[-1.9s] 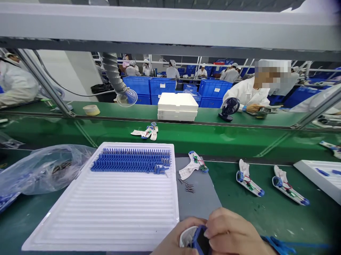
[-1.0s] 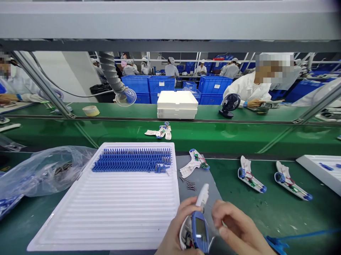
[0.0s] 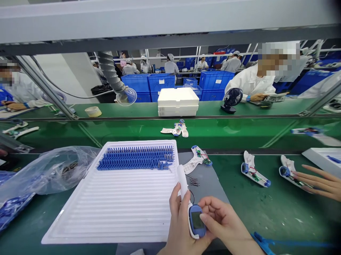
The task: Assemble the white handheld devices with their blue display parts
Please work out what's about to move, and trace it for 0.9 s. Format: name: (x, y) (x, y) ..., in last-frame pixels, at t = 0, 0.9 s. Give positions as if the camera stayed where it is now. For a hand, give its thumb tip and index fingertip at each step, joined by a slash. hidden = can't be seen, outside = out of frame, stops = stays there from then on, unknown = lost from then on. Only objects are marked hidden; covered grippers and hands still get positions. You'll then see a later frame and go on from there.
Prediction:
left hand: (211, 229)/(190, 192) (204, 228)/(192, 193)
right hand: (198, 213)/(197, 210) (201, 217)/(202, 215)

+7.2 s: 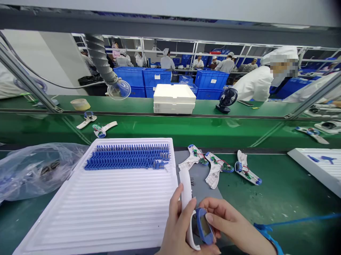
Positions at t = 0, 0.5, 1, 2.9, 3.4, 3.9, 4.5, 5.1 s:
white handheld device with blue display: (196, 220) (194, 221) (196, 227) (268, 171) stops
white handheld device with blue display: (216, 168) (216, 168) (216, 168) hidden hidden (200, 234) (200, 235) (201, 232)
right hand: (204, 213)/(198, 217) (203, 217)/(200, 220) (205, 230)/(205, 226) outside/(228, 234) (210, 233)/(198, 214) outside/(208, 245) (220, 233)/(220, 239) (230, 249)/(233, 252)

